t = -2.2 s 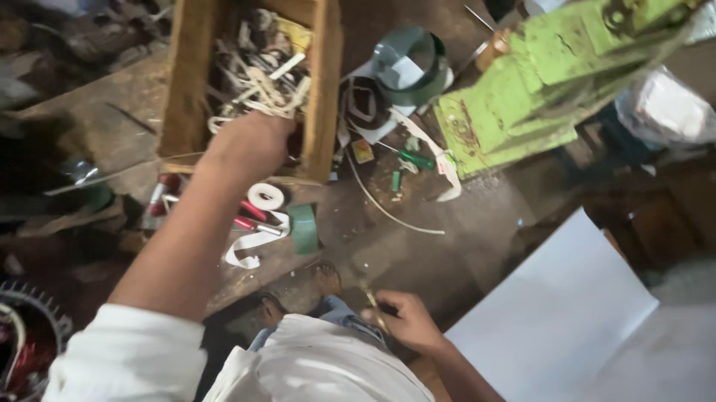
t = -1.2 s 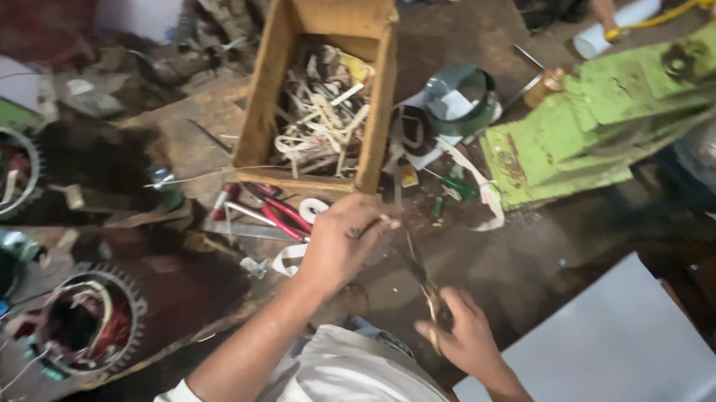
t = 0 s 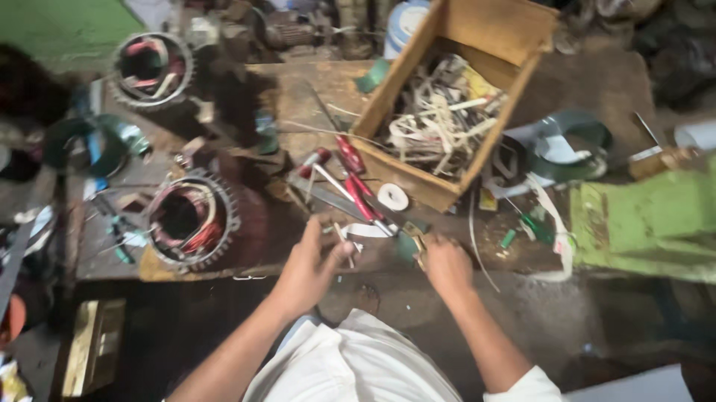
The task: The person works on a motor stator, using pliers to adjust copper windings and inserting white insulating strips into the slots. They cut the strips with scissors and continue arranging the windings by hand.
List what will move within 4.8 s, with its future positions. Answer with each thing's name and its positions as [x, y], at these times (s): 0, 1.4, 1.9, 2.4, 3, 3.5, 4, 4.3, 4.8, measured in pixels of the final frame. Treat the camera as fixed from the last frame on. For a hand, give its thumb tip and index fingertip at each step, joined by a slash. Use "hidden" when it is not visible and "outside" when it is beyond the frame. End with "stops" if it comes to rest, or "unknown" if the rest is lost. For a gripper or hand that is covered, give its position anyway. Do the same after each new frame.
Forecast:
brass-handled scissors: [412, 232] hidden hidden [396, 234] [396, 234] [396, 234] [396, 234] [400, 234] [406, 245]
short white sleeve piece: [345, 246] [89, 236] [6, 288] [33, 245] hidden hidden outside [49, 316] [266, 264]
left hand: [346, 245]/[341, 226] [30, 267]/[44, 260] outside [4, 253]/[11, 236] [66, 245]/[62, 235] [53, 258]/[36, 243] outside outside [253, 259]/[267, 243]
right hand: [419, 255]/[430, 245] [77, 248]/[85, 226] [1, 286]/outside [31, 249]/[21, 238] [83, 239]/[74, 227] [58, 252]/[35, 237] [203, 274]/[205, 254] [392, 254]/[401, 236] [396, 268]/[412, 267]

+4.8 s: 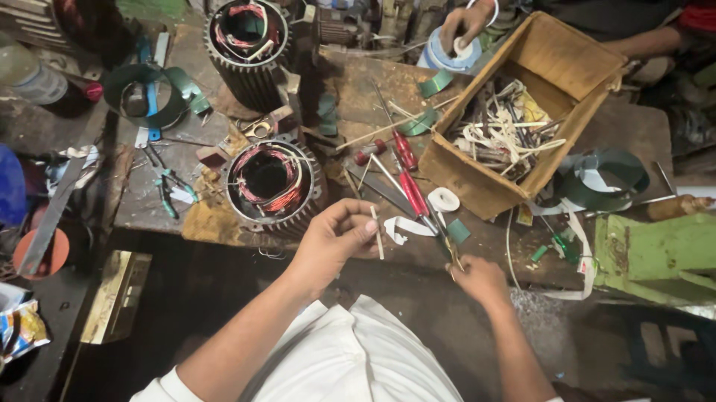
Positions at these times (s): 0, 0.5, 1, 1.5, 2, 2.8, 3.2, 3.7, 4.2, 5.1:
brass-handled scissors: [450, 246] [422, 276] [417, 230] [378, 152] stops
short white sleeve piece: [377, 232] [395, 227] [365, 230] [353, 252] [339, 191] [281, 211] [226, 185] hidden hidden [238, 188]
flat dark scraping blade: [387, 193] [387, 193] [387, 193] [387, 193] [387, 193] [387, 193] [387, 193] [387, 193] [387, 193] [278, 241]
left hand: [370, 225]/[376, 215] [392, 238]/[393, 229] [364, 243]/[367, 229] [265, 251]/[246, 230] [271, 213]/[275, 205] [235, 205]/[224, 162] [202, 190]/[182, 155] [199, 185]/[192, 171] [216, 176]/[210, 166] [207, 270]/[227, 268]
right hand: [447, 263]/[460, 265] [429, 318]/[437, 306] [416, 253]/[411, 253] [358, 257]/[348, 248] [313, 209]/[311, 190] [246, 211]/[237, 198] [192, 175]/[190, 163] [287, 187]/[293, 184] [355, 204]/[358, 186] [297, 253]/[296, 239]

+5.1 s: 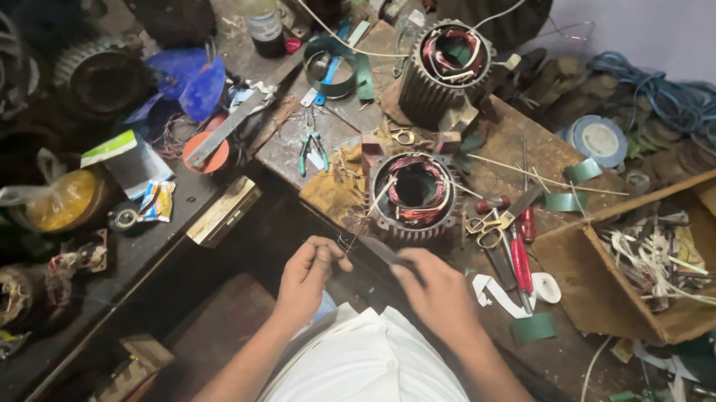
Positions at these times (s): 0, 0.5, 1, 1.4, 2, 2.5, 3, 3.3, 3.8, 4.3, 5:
flat dark scraping blade: [383, 252] [367, 227] [356, 240] [379, 216] [388, 205] [374, 209] [379, 216] [367, 232] [348, 238] [355, 243] [362, 231]
left hand: [327, 248]/[339, 255] [336, 256]/[340, 252] [330, 260]/[335, 250] [337, 255]/[340, 250] [337, 251]/[347, 238] [320, 266]/[328, 251] [318, 264]/[330, 253] [345, 266]/[352, 257] [317, 257]/[322, 246] [328, 260]/[328, 253] [310, 259]/[321, 243]
right hand: [404, 276]/[407, 262] [365, 239]/[370, 225] [363, 244]/[360, 228] [364, 236]/[363, 224] [379, 231]/[382, 204] [367, 244]/[358, 222] [365, 244]/[360, 228] [366, 240]/[362, 221] [360, 255]/[348, 228] [360, 249]/[355, 230] [364, 246]/[359, 220]

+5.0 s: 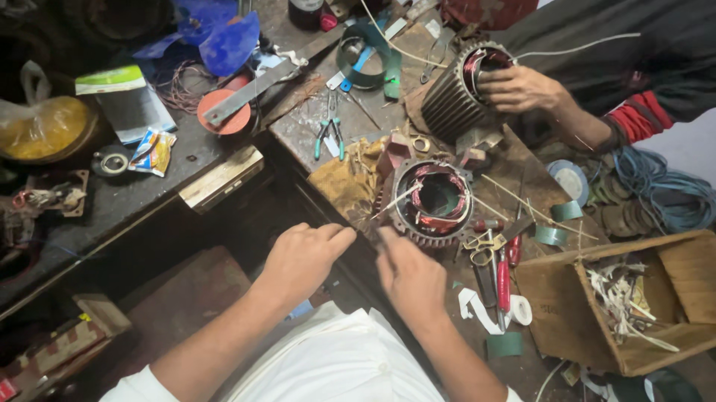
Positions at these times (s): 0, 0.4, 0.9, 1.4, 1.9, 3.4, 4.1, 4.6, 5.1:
flat dark scraping blade: [374, 232] [388, 225] [410, 210] [393, 218] [393, 222] [366, 238] [370, 232] [375, 228] [396, 226]
left hand: [329, 252]/[344, 238] [336, 249]/[346, 241] [354, 241]/[360, 232] [332, 255]/[341, 242] [335, 246]/[343, 238] [332, 252]/[340, 242] [326, 258]/[336, 244] [330, 246]/[337, 239] [356, 257]/[365, 255]
right hand: [385, 249]/[386, 223] [385, 249]/[385, 227] [411, 237]/[416, 223] [389, 247]/[391, 229] [382, 246]/[386, 239] [374, 246]/[378, 245] [376, 240]/[385, 244] [378, 241]/[384, 239] [390, 237]/[395, 233]

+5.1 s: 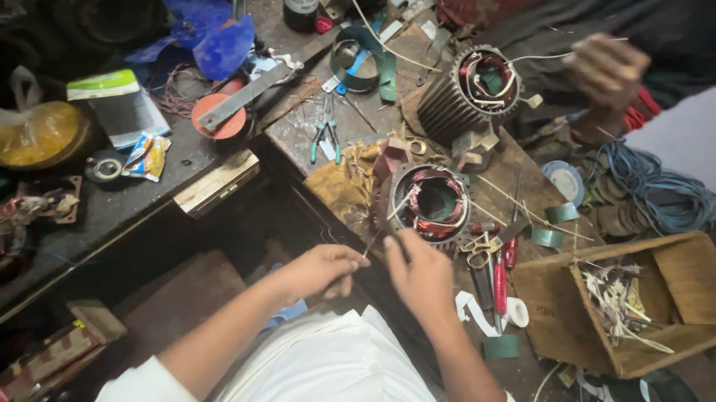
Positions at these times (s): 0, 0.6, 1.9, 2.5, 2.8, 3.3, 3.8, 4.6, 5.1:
flat dark scraping blade: [392, 231] [358, 238] [386, 218] [366, 234] [376, 241] [379, 238] [393, 232] [369, 240] [401, 228]
left hand: [351, 262]/[361, 260] [318, 259]/[330, 244] [320, 256]/[329, 244] [312, 250]/[330, 238] [312, 255]/[332, 241] [316, 258]/[334, 246] [350, 252]/[356, 256] [329, 261]/[337, 246] [358, 258]/[362, 255]
right hand: [385, 242]/[390, 239] [369, 250]/[375, 248] [372, 243]/[379, 244] [380, 246]/[386, 249] [387, 248]/[395, 255] [383, 250]/[391, 255] [390, 246]/[394, 240] [377, 255]/[380, 251] [398, 242]/[402, 231]

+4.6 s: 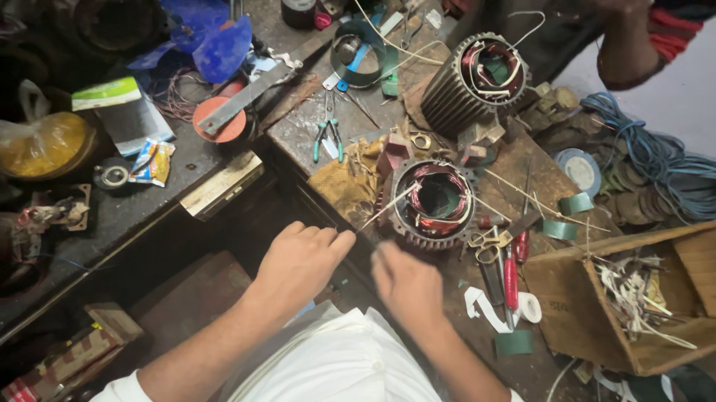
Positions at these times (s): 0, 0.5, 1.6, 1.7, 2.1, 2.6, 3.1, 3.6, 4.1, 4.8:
flat dark scraping blade: [371, 239] [404, 226] [411, 229] [360, 233] [400, 234] [372, 237] [354, 246] [385, 222] [365, 236] [383, 219]
left hand: [331, 261]/[339, 246] [361, 257]/[366, 254] [343, 245]/[346, 240] [340, 259]/[342, 251] [346, 253]/[341, 242] [323, 255]/[342, 236] [338, 255]/[339, 254] [321, 250]/[339, 233] [350, 252]/[355, 250] [328, 259]/[342, 244]
right hand: [380, 253]/[383, 249] [401, 240]/[405, 229] [408, 241]/[414, 227] [379, 249]/[384, 237] [394, 249]/[398, 237] [374, 252]/[382, 252] [364, 257]/[371, 255] [376, 247]/[383, 250] [377, 252]/[380, 244] [378, 244]/[386, 246]

